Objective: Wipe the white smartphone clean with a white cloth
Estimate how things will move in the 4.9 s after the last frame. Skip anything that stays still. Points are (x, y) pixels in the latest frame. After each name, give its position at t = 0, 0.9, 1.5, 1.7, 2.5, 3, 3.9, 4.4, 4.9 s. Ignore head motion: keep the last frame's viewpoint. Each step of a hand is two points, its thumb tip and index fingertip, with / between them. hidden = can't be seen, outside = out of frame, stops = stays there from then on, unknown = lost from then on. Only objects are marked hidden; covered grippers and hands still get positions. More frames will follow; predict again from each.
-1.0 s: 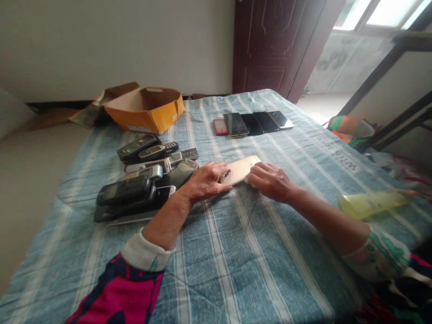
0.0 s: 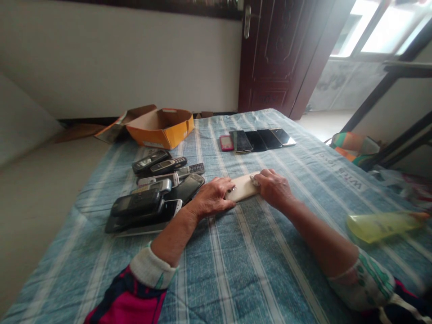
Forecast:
small white cloth: (255, 181) (242, 190) (255, 179) (259, 177) (238, 193) (254, 178) (257, 176) (256, 176) (259, 169)
left hand: (233, 204)/(234, 193) (232, 204)/(234, 194) (232, 204)/(234, 193) (232, 204)/(235, 193) (232, 204)/(233, 195) (232, 204)/(234, 194) (238, 198)/(228, 182) (238, 199)/(228, 185) (238, 200)/(229, 181)
right hand: (259, 181)/(255, 183) (251, 189)/(246, 192) (261, 181)/(257, 184) (265, 178)/(261, 181) (247, 192)/(243, 195) (260, 181)/(256, 182) (262, 179)/(258, 180) (261, 179)/(257, 180) (266, 169)/(256, 166)

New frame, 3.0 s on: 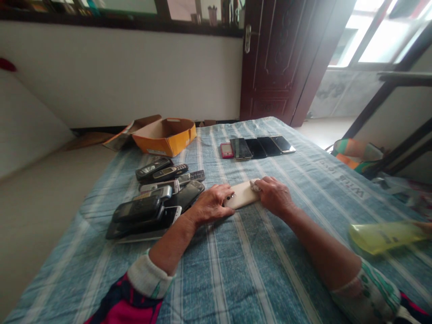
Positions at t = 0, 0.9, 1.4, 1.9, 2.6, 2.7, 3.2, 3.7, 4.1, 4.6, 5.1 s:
small white cloth: (254, 185) (257, 183) (257, 183) (259, 176) (231, 187) (233, 186) (259, 172) (264, 172) stops
left hand: (231, 212)/(234, 202) (238, 206)/(228, 189) (238, 207)/(228, 192) (238, 207)/(229, 188) (240, 209)/(231, 187) (240, 208)/(231, 186) (239, 208)/(232, 188) (239, 208)/(231, 189) (237, 206)/(231, 181) (234, 204)/(233, 180) (234, 203)/(233, 181)
right hand: (260, 188)/(256, 189) (262, 186)/(258, 187) (262, 186)/(258, 187) (266, 177)/(256, 173) (233, 186)/(232, 191) (237, 184)/(235, 189) (261, 173)/(256, 174) (263, 171)/(260, 176) (262, 171)/(260, 171) (260, 172)/(257, 169) (264, 173)/(259, 170)

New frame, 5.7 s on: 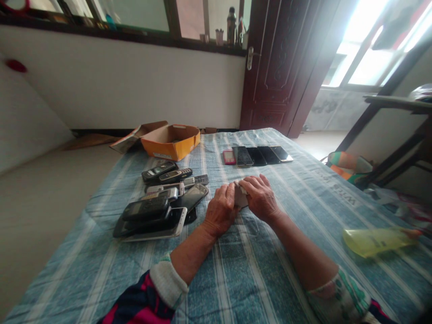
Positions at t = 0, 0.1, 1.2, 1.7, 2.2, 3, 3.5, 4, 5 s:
small white cloth: (242, 188) (243, 188) (243, 187) (237, 195) (236, 197) (231, 191) (229, 192) (230, 191) (242, 184)
left hand: (237, 205)/(235, 184) (237, 205)/(235, 183) (237, 204)/(236, 186) (236, 203)/(236, 179) (234, 203)/(232, 182) (228, 203)/(225, 189) (228, 201)/(226, 191) stops
right hand: (245, 189)/(238, 187) (247, 188)/(239, 186) (246, 188)/(241, 186) (239, 191)/(233, 190) (238, 193)/(233, 191) (235, 193)/(231, 192) (231, 193)/(227, 192) (235, 191)/(229, 191) (246, 185)/(240, 185)

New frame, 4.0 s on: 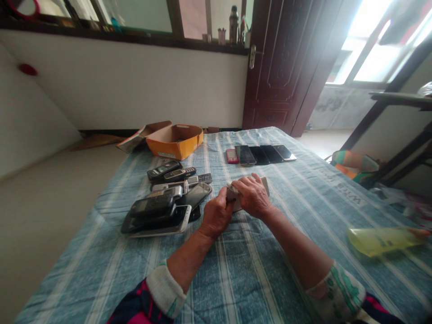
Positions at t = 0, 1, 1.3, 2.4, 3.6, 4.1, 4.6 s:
small white cloth: (234, 189) (245, 182) (249, 181) (235, 188) (243, 183) (251, 180) (236, 186)
right hand: (238, 189)/(232, 190) (249, 183)/(243, 183) (251, 181)/(247, 182) (239, 189)/(235, 190) (246, 185)/(241, 185) (254, 179)/(250, 182) (240, 187)/(236, 188)

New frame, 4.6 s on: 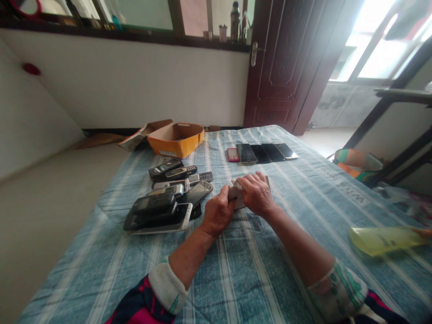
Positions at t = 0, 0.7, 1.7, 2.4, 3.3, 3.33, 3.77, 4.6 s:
small white cloth: (237, 184) (257, 175) (241, 183) (250, 179) (237, 185) (238, 185) (253, 177) (248, 178)
right hand: (241, 186)/(237, 186) (260, 176)/(255, 175) (245, 185)/(241, 184) (252, 179)/(248, 180) (241, 185)/(237, 186) (242, 185)/(237, 185) (257, 178)/(252, 178) (251, 181)/(246, 181)

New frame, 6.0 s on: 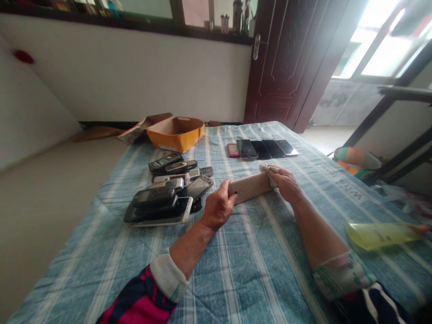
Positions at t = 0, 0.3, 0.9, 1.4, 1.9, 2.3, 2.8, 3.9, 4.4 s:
white-gold smartphone: (250, 187) (250, 187) (254, 185) (248, 192) (245, 201) (242, 206) (242, 212) stops
small white cloth: (267, 169) (267, 168) (257, 155) (236, 164) (229, 170) (241, 177) (230, 187) (247, 188) (240, 187)
left hand: (234, 195)/(231, 186) (235, 196)/(232, 188) (243, 202)/(237, 202) (238, 192)/(233, 184) (235, 183)/(234, 176) (232, 187)/(232, 179) (230, 189)/(231, 190) (234, 206)/(233, 183) (234, 206)/(234, 184)
right hand: (268, 170)/(264, 168) (267, 168)/(264, 166) (259, 156)/(255, 155) (240, 166)/(234, 167) (232, 174)/(230, 178) (243, 179)/(240, 183) (235, 188)/(231, 189) (250, 189)/(244, 189) (242, 191)/(238, 194)

